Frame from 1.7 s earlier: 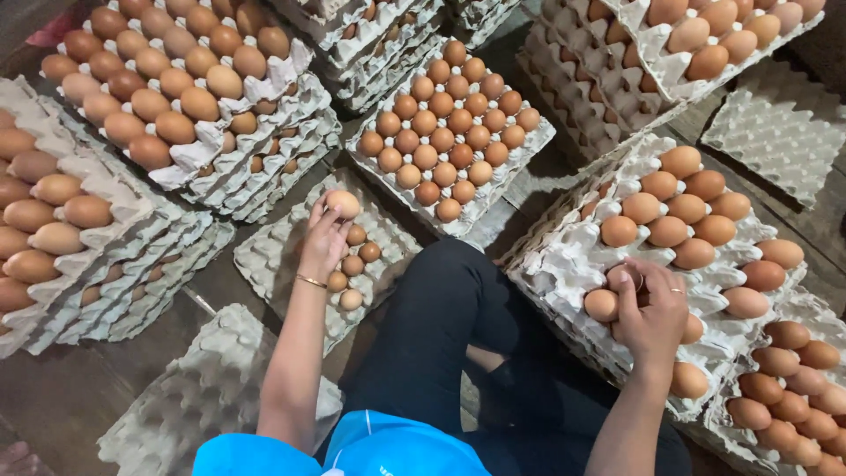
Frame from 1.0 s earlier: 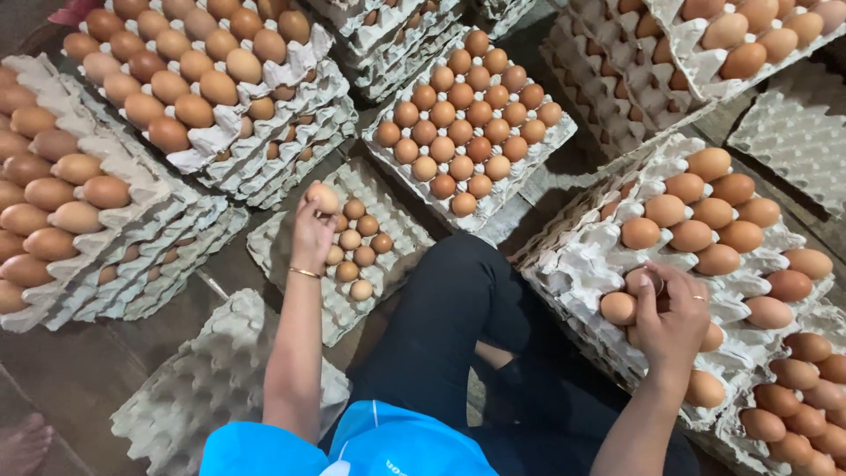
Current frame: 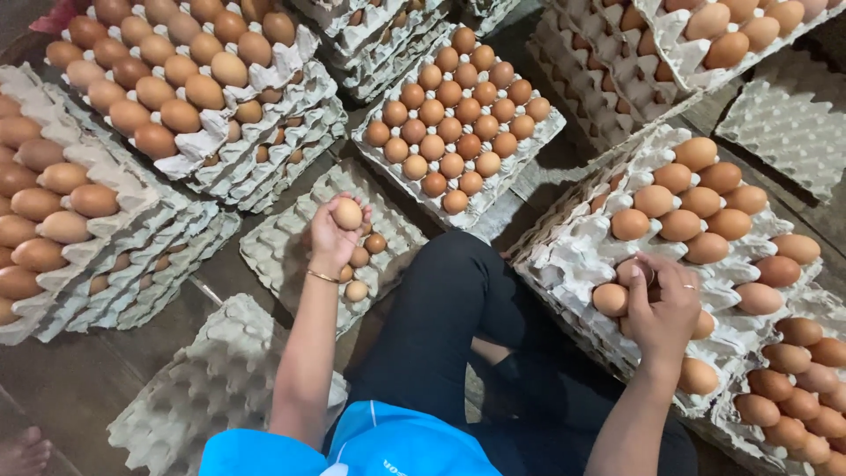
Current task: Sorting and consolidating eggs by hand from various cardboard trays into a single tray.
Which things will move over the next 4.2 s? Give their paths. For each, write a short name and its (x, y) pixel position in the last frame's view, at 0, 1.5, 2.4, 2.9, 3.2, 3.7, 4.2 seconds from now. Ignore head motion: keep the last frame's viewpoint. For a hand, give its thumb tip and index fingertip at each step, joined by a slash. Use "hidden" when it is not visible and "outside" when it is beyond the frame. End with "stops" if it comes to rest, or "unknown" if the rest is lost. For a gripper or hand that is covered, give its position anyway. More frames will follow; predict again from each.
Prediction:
light brown egg: (346, 213) outside outside (152, 389) (264, 275) (405, 150) (447, 124)
grey cardboard egg tray: (221, 390) (220, 422) (177, 429) (367, 182) (476, 120) (458, 114) (456, 115)
left hand: (336, 203)/(345, 194) (172, 451)/outside outside (124, 367)/(142, 349) (238, 258)/(260, 247) (406, 153)/(404, 125) (454, 144)/(449, 111)
right hand: (634, 273)/(639, 256) (304, 381)/(300, 351) (305, 378)/(290, 338) (439, 247)/(459, 222) (504, 187)/(529, 179) (489, 192)/(503, 191) (475, 261)/(483, 245)

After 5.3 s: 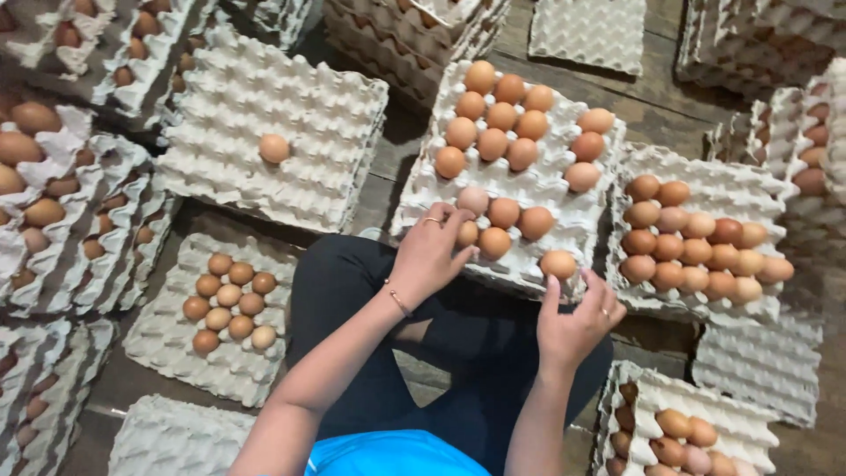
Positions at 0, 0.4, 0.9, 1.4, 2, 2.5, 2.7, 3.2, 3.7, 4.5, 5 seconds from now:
brown egg: (465, 233) (466, 238) (440, 281) (299, 239) (260, 178) (257, 177) (255, 179) stops
brown egg: (558, 264) (567, 274) (499, 298) (377, 273) (300, 165) (305, 163) (302, 164) (295, 168) stops
pale pinkish egg: (472, 201) (472, 201) (472, 201) (472, 201) (472, 201) (472, 201) (472, 201) (472, 201) (472, 201) (451, 214) (434, 253)
orange-brown egg: (494, 242) (494, 242) (494, 242) (494, 242) (494, 242) (494, 242) (494, 242) (494, 242) (494, 242) (514, 258) (488, 270)
left hand: (470, 258)/(470, 218) (474, 255)/(464, 223) (421, 267)/(454, 241) (322, 242)/(303, 215) (289, 187)/(265, 163) (283, 188)/(258, 168) (283, 188)/(254, 170) (293, 192)/(247, 168) (434, 222)/(427, 191) (458, 220)/(450, 188) (416, 239)/(440, 221)
right hand: (546, 275)/(580, 268) (559, 275)/(594, 266) (526, 301)/(502, 262) (382, 282)/(374, 248) (299, 183)/(305, 149) (306, 179)/(311, 150) (303, 183)/(305, 152) (316, 241)/(322, 209) (494, 308)/(495, 297) (510, 262)/(549, 253) (504, 281)/(496, 245)

